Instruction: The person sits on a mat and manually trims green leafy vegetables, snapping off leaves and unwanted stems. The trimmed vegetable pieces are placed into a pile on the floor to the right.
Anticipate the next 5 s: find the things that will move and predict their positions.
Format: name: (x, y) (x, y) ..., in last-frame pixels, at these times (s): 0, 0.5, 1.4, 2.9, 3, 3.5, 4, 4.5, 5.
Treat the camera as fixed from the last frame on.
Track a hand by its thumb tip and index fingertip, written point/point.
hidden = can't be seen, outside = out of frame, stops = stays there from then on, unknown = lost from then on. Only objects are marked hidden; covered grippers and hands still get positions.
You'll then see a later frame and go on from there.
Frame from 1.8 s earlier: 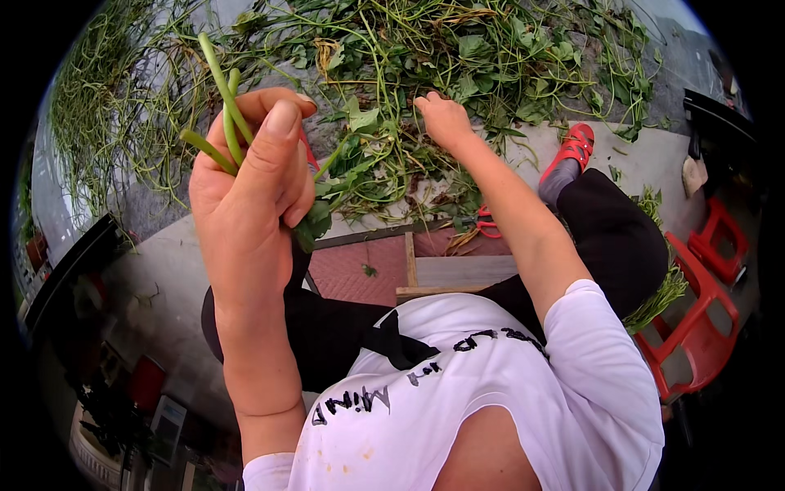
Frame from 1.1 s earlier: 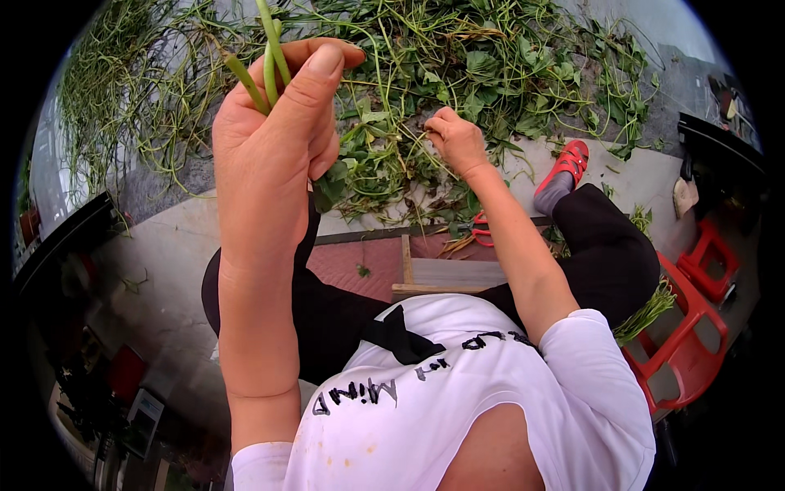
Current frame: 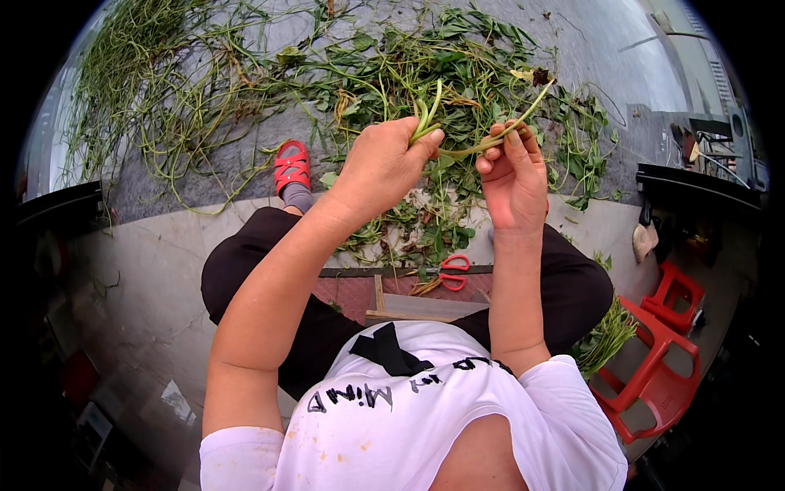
bunch of trimmed green stems: (423, 125) (380, 105) (354, 100) (377, 97) (384, 97) (416, 125) (399, 109) (371, 146) (337, 138)
curved vine stem with withered leaf: (500, 137) (499, 179) (501, 146) hidden hidden hidden hidden hidden hidden
thin stem with yellow leaf: hidden hidden hidden (472, 124) (450, 142) (451, 108) (494, 131) (417, 152) (429, 169)
left hand: (437, 132)/(425, 153) (397, 93)/(417, 108) (359, 64)/(379, 78) (411, 91)/(416, 104) (408, 97)/(414, 111) (438, 133)/(442, 148) (420, 106)/(429, 115) (372, 62)/(392, 83) (298, 54)/(322, 74)
right hand: (518, 135)/(515, 123) (536, 166)/(529, 149) (525, 134)/(521, 124) (481, 146)/(486, 143) (468, 159)/(472, 155) (507, 127)/(520, 122) (491, 130)/(475, 131) (421, 160)/(421, 154) (452, 130)/(443, 137)

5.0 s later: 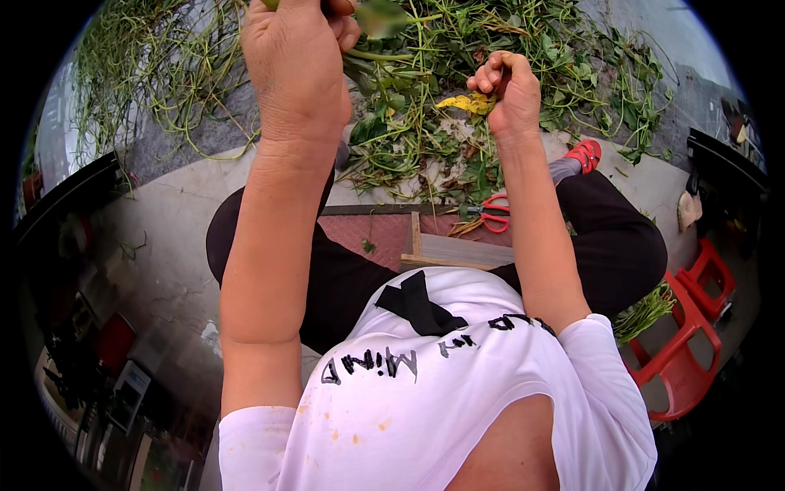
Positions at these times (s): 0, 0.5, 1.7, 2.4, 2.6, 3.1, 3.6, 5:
bunch of trimmed green stems: (353, 55) (232, 76) (458, 53) (417, 51) (418, 35) (337, 33) (120, 83) (323, 33)
long stringy vine: hidden (420, 106) (530, 104) (464, 91) (450, 94) (427, 20) outside hidden
left hand: outside (185, 20)/(215, 16) (508, 54)/(500, 66) (443, 12)/(456, 18) (441, 12)/(454, 19) outside (84, 64)/(102, 60) (359, 7)/(369, 21)
right hand: (503, 54)/(493, 62) (419, 120)/(420, 102) (523, 132)/(545, 136) (535, 142)/(529, 124) (492, 165)/(489, 150) (633, 104)/(619, 102) (684, 137)/(671, 117) (415, 9)/outside

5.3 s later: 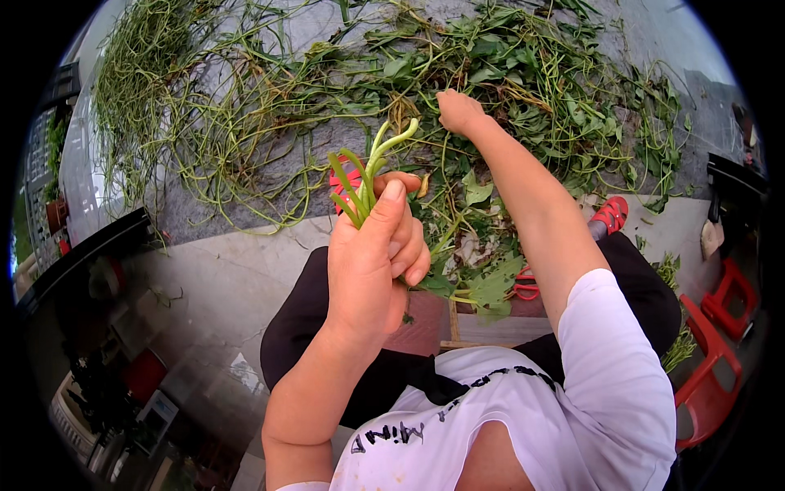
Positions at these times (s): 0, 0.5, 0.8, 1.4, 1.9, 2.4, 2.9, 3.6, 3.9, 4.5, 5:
bunch of trimmed green stems: (364, 206) (355, 202) (346, 177) (495, 185) (423, 153) (483, 175) (505, 173) (500, 174) (523, 186) (504, 155) (522, 160)
branching leafy shoot: (442, 129) (495, 245) (577, 161) (543, 159) (484, 187) (516, 193) (517, 207) (520, 247) (518, 242) (513, 237) (517, 244)
left hand: (391, 181)/(414, 186) (393, 173)/(418, 169) (392, 148)/(417, 143) (524, 201)/(508, 190) (469, 159)/(464, 164) (513, 195)/(497, 195) (524, 196)/(510, 198) (547, 191)/(537, 182) (509, 198)/(498, 187) (491, 176)/(476, 157) (516, 181)/(502, 175)
right hand: (448, 115)/(444, 104) (494, 269)/(498, 265) (584, 172)/(575, 166) (524, 244)/(537, 232) (606, 186)/(610, 176) (653, 127)/(643, 130) (531, 203)/(535, 191) (534, 244)/(506, 259) (518, 233)/(524, 227) (557, 230)/(533, 212) (520, 257)/(513, 259)

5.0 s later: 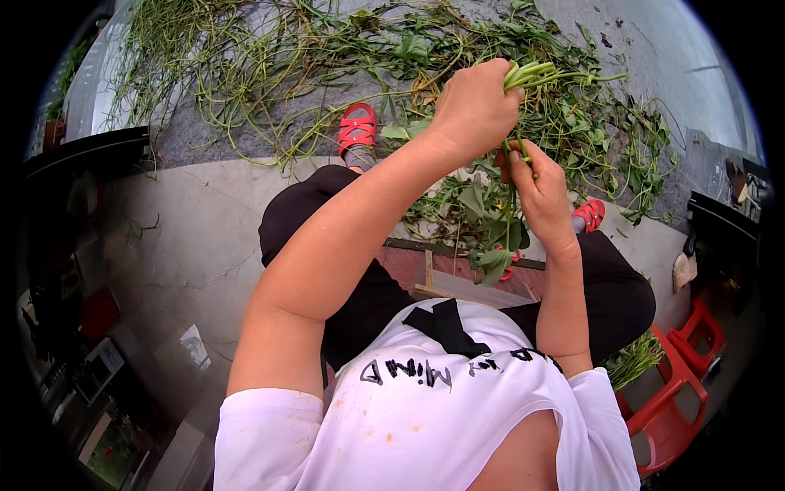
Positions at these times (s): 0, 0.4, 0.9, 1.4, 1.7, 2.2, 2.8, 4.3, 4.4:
bunch of trimmed green stems: (521, 77) (508, 75) (501, 63) (402, 51) (509, 93) (399, 73) (380, 30) (352, 31) (353, 32)
branching leafy shoot: (513, 141) (523, 128) (522, 118) (580, 127) (580, 61) hidden hidden hidden hidden
left hand: (516, 90)/(506, 88) (518, 81)/(518, 85) (514, 68)/(516, 76) outside (520, 65)/(533, 91) outside/(406, 19) (418, 10)/(412, 14) (374, 27)/(377, 38) (376, 27)/(378, 39)
right hand: (515, 150)/(508, 159) (528, 112)/(520, 125) (535, 109)/(530, 116) (581, 125)/(569, 129) (586, 55)/(555, 57) (508, 9)/(492, 12) (449, 82)/(445, 81) (428, 97)/(430, 93) (433, 94)/(435, 90)

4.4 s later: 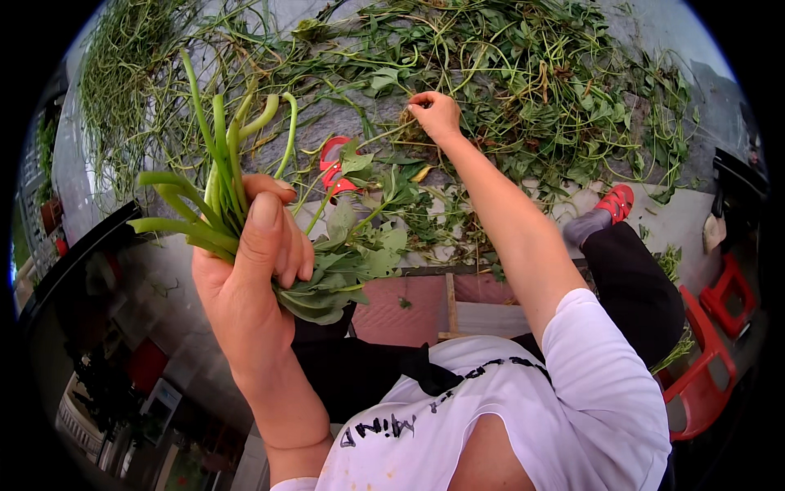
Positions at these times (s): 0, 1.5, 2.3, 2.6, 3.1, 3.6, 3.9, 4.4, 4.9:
bunch of trimmed green stems: (235, 218) (505, 151) (491, 151) (515, 145) (447, 181) (458, 266) (500, 234) (605, 261) (395, 258)
long tangled leafy vine: hidden hidden (523, 168) (564, 153) (687, 146) (751, 296) (678, 254) (631, 337) (661, 195)
left hand: (262, 192)/(281, 188) (550, 158)/(516, 148) (543, 183)/(509, 163) (563, 190)/(522, 159) (543, 188)/(524, 160) (572, 195)/(544, 195) (585, 238)/(552, 231) (612, 294)/(614, 267) (211, 162)/(277, 172)
right hand: (415, 107)/(416, 101) (394, 207)/(397, 181) (508, 201)/(519, 191) (583, 165)/(584, 172) (636, 216)/(635, 210) unknown

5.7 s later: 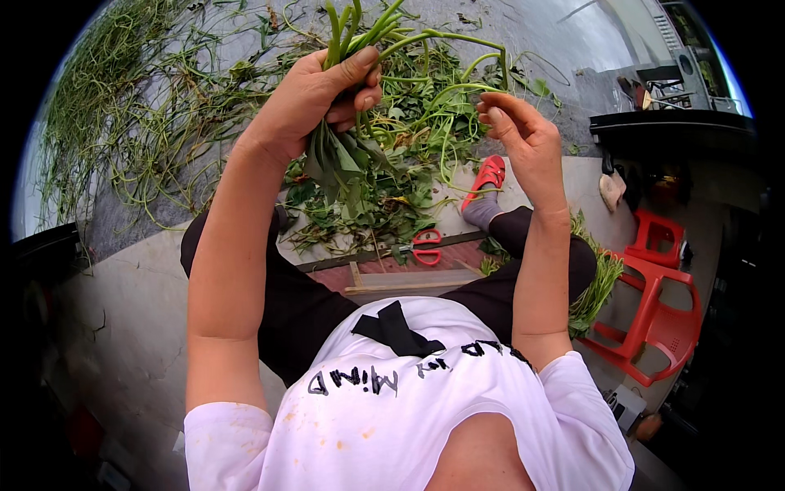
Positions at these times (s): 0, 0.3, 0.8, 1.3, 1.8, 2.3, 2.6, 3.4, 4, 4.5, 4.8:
bunch of trimmed green stems: (346, 86) (367, 102) (359, 110) (380, 121) (372, 118) (381, 122) (378, 124) (376, 112) (342, 99) (333, 66) (335, 68)
long tangled leafy vine: (448, 80) (432, 94) (431, 111) (452, 121) (464, 116) (459, 129) (467, 125) (482, 137) (476, 145) (432, 126) (486, 122)
left hand: (371, 49)/(370, 80) (398, 75)/(392, 103) (393, 81)/(388, 105) (410, 95)/(403, 119) (406, 102)/(395, 127) (411, 102)/(401, 126) (409, 105)/(400, 129) (405, 100)/(395, 122) (352, 54)/(363, 68) (354, 75)/(354, 69) (347, 75)/(338, 77)
right hand: (493, 110)/(482, 103) (442, 80)/(433, 80) (507, 122)/(504, 125) (480, 98)/(459, 95) (511, 147)/(510, 149) (483, 127)/(465, 124) (496, 113)/(480, 107) (514, 151)/(519, 151) (486, 127)/(487, 120) (439, 109)/(430, 112) (523, 98)/(503, 97)

